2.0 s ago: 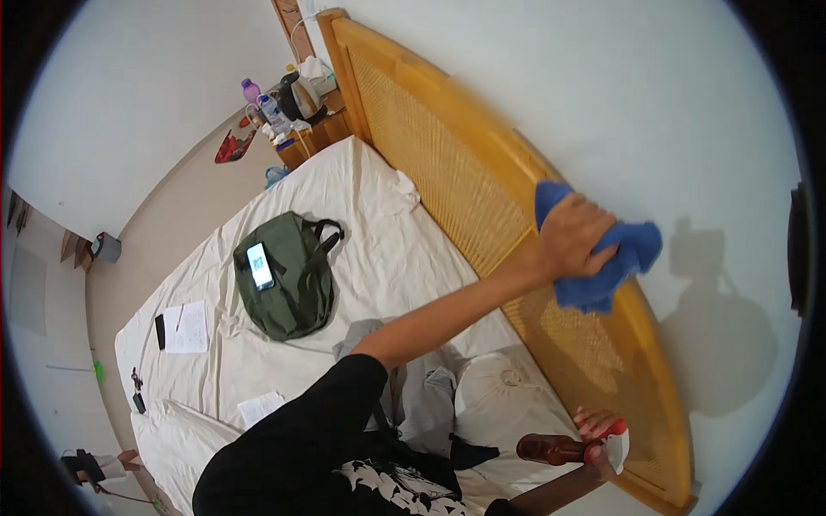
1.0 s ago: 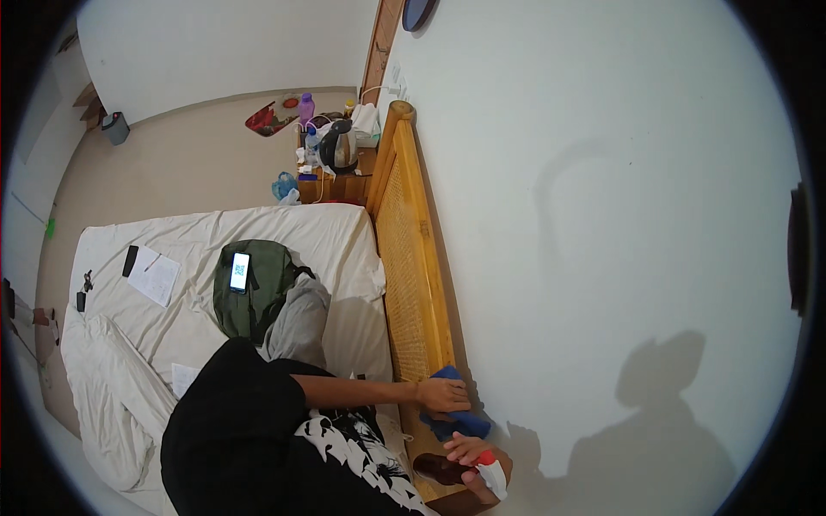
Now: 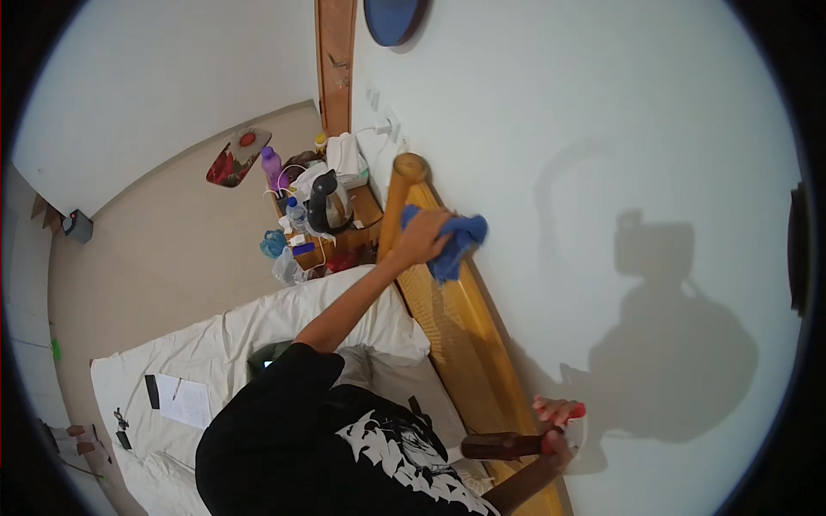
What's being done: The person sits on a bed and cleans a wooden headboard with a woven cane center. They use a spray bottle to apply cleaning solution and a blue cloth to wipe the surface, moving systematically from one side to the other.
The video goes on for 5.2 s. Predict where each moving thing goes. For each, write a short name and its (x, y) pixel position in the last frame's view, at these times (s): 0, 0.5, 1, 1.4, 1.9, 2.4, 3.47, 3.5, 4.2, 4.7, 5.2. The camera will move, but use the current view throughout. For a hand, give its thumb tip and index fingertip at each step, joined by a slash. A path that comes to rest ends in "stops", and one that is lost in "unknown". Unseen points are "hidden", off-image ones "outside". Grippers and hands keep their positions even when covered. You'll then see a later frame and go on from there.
blue cloth: (449, 241) (450, 249) (423, 256) (324, 250) (316, 224) (327, 175) (410, 184) (412, 184) (417, 173) (412, 170) (410, 177)
brown spray bottle with white and red trigger: (523, 444) (514, 334) (462, 291) (417, 256) (410, 241) (408, 242) (462, 336) stops
left hand: (450, 234)/(454, 222) (451, 245)/(452, 231) (406, 234)/(410, 231) (332, 232)/(349, 227) (322, 193)/(327, 201) (338, 152)/(331, 153) (414, 175)/(411, 162) (413, 173)/(410, 161) (430, 182)/(410, 150) (422, 159)/(410, 140) (422, 191)/(414, 153)
right hand: (551, 440)/(559, 422) (507, 320)/(512, 309) (458, 269)/(462, 250) (418, 213)/(417, 211) (408, 189)/(407, 194) (405, 188)/(403, 195) (464, 315)/(478, 297) stops

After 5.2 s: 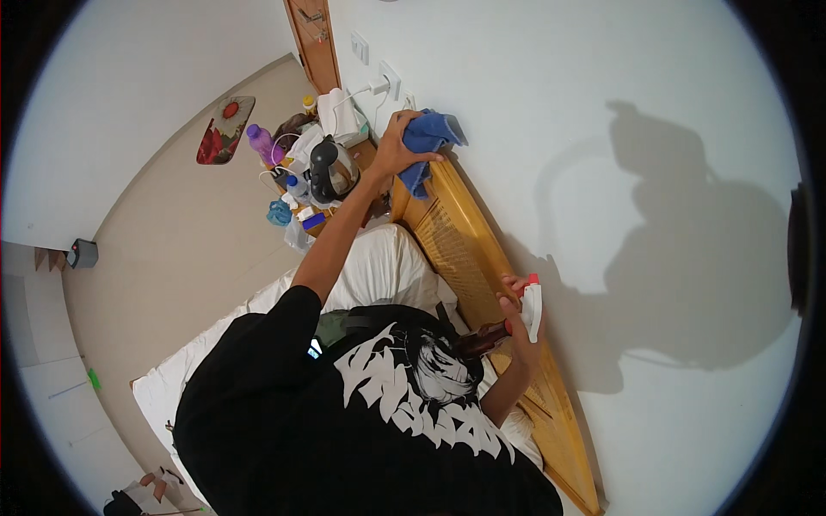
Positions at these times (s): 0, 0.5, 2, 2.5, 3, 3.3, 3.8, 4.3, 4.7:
blue cloth: (425, 144) (423, 138) (423, 146) (438, 169) (449, 187) (464, 212) (449, 196) (458, 207) (451, 199)
brown spray bottle with white and red trigger: (506, 326) (505, 325) (503, 323) (511, 322) (509, 327) (509, 326) (510, 329) (533, 352) (525, 339)
left hand: (440, 160)/(425, 115) (442, 133)/(430, 116) (437, 182)/(450, 156) (466, 210)/(466, 182) (481, 229)/(480, 206) (484, 253)/(492, 229) (450, 182)/(458, 172) (465, 189)/(464, 180) (455, 187)/(457, 174)
right hand: (503, 301)/(513, 290) (501, 301)/(512, 288) (499, 296)/(508, 282) (510, 294)/(519, 283) (509, 301)/(519, 290) (508, 304)/(519, 292) (507, 305)/(519, 292) (537, 329)/(548, 321) (527, 316)/(537, 305)

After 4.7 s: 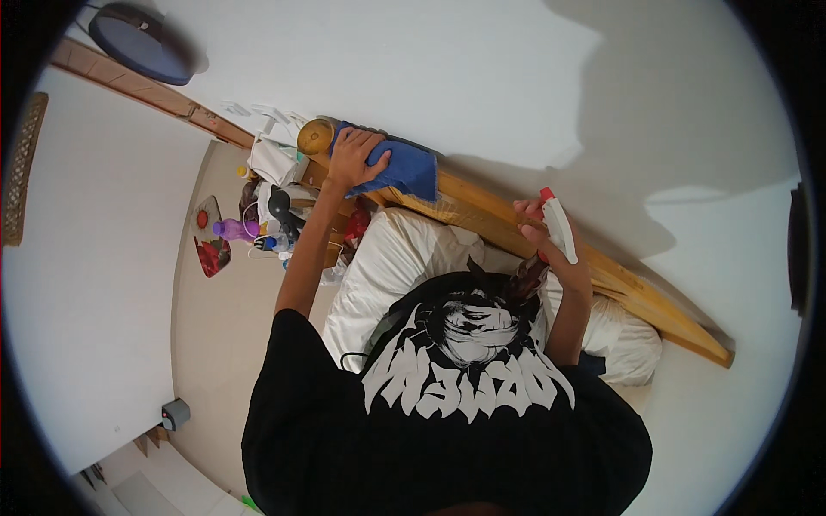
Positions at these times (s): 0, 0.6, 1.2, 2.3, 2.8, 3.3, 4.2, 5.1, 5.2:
blue cloth: (394, 165) (392, 165) (390, 165) (384, 168) (390, 197) (338, 278) (401, 165) (391, 167) (418, 176)
brown spray bottle with white and red trigger: (539, 253) (535, 249) (532, 256) (559, 257) (500, 251) (478, 239) (530, 247) (584, 273) (588, 280)
left hand: (388, 152)/(382, 140) (387, 147)/(379, 137) (386, 146)/(380, 136) (372, 149)/(369, 136) (358, 190)/(364, 178) (328, 257)/(328, 244) (402, 160)/(386, 149) (390, 151)/(384, 142) (421, 163)/(415, 154)
right hand: (526, 229)/(529, 212) (513, 229)/(513, 208) (511, 236)/(513, 215) (539, 233)/(539, 217) (477, 234)/(468, 210) (439, 207)/(440, 209) (515, 218)/(512, 201) (579, 246)/(583, 229) (585, 253)/(590, 237)

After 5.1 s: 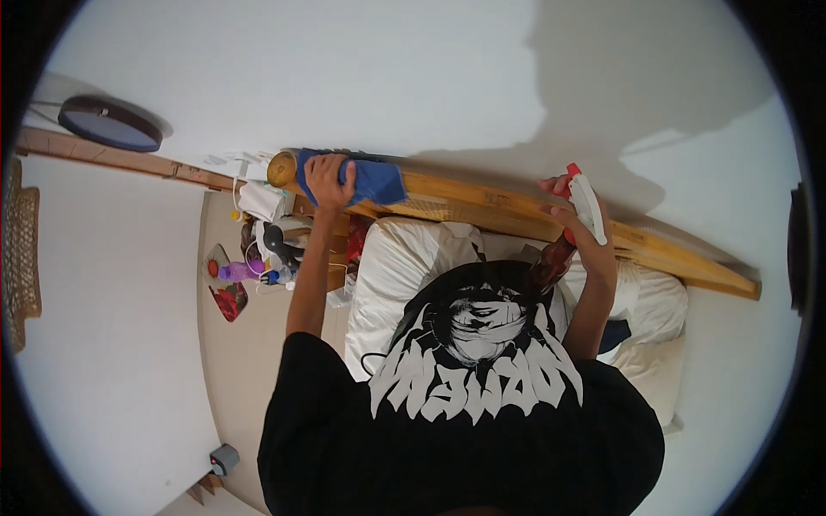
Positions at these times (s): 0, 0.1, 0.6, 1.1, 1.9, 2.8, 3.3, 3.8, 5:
blue cloth: (361, 179) (388, 181) (479, 196) (361, 180) (444, 193) (525, 207) (421, 188) (354, 208) (292, 197)
brown spray bottle with white and red trigger: (568, 236) (575, 242) (582, 254) (573, 246) (585, 254) (578, 272) (545, 260) (546, 265) (518, 259)
left hand: (357, 164)/(349, 157) (387, 168)/(380, 160) (477, 196)/(467, 178) (345, 165)/(335, 154) (455, 197)/(440, 172) (518, 223)/(524, 189) (417, 186)/(413, 166) (324, 213)/(318, 202) (297, 191)/(299, 184)
right hand: (556, 209)/(556, 191) (564, 215)/(565, 198) (575, 227)/(577, 207) (557, 223)/(559, 205) (564, 228)/(566, 205) (548, 267)/(551, 243) (524, 264)/(522, 238) (525, 257)/(519, 236) (497, 257)/(481, 219)

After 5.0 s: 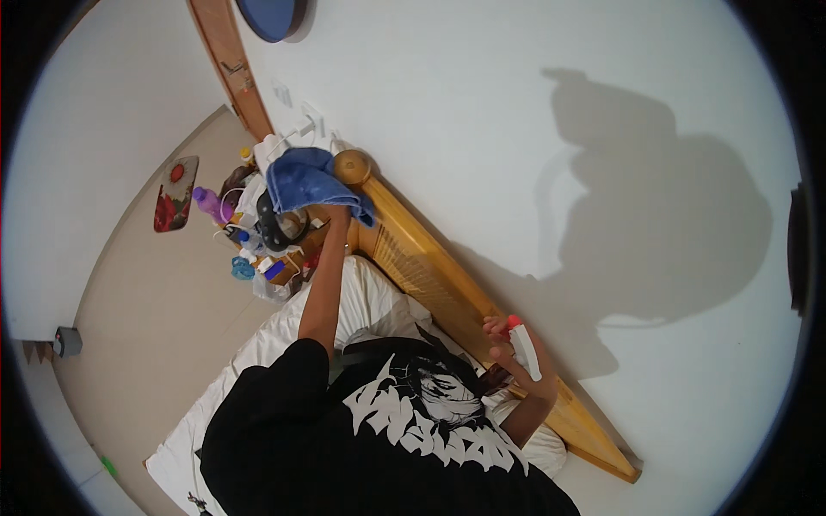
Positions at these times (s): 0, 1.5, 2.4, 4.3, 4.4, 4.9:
blue cloth: (314, 182) (466, 288) (443, 268) (478, 304) (469, 295) (533, 358)
brown spray bottle with white and red trigger: (510, 362) (511, 384) (487, 382) (502, 403) (501, 402) (517, 443)
left hand: (323, 181)/(327, 177) (461, 294)/(465, 278) (458, 266)/(455, 259) (482, 306)/(490, 291) (470, 291)/(478, 277) (540, 374)/(547, 361)
right hand: (492, 354)/(501, 321) (481, 379)/(489, 360) (469, 382)/(473, 361) (488, 402)/(493, 386) (486, 400)/(491, 384) (507, 427)/(517, 417)

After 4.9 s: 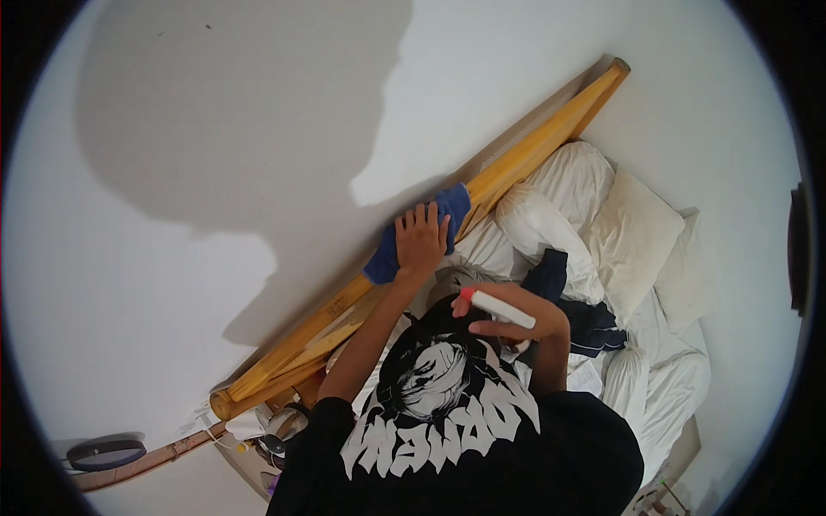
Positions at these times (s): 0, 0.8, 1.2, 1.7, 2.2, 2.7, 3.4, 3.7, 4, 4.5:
blue cloth: (421, 230) (454, 199) (422, 238) (323, 295) (375, 273) (442, 216) (316, 322) (323, 315) (324, 317) (265, 367)
brown spray bottle with white and red trigger: (501, 313) (494, 309) (473, 311) (462, 313) (467, 311) (497, 292) (420, 303) (415, 311) (396, 333) (394, 338)
left hand: (444, 221)/(430, 209) (429, 208)/(426, 194) (406, 256)/(410, 226) (322, 308)/(307, 291) (384, 270)/(383, 248) (465, 214)/(465, 190) (316, 327)/(296, 312) (335, 305)/(319, 293) (334, 315)/(314, 301) (263, 372)/(246, 360)
right hand: (469, 330)/(461, 310) (465, 326)/(456, 307) (449, 332)/(438, 310) (437, 336)/(425, 314) (442, 335)/(432, 315) (472, 310)/(462, 290) (408, 333)/(391, 320) (407, 340)/(391, 328) (390, 363)/(372, 350) (387, 364)/(370, 351)

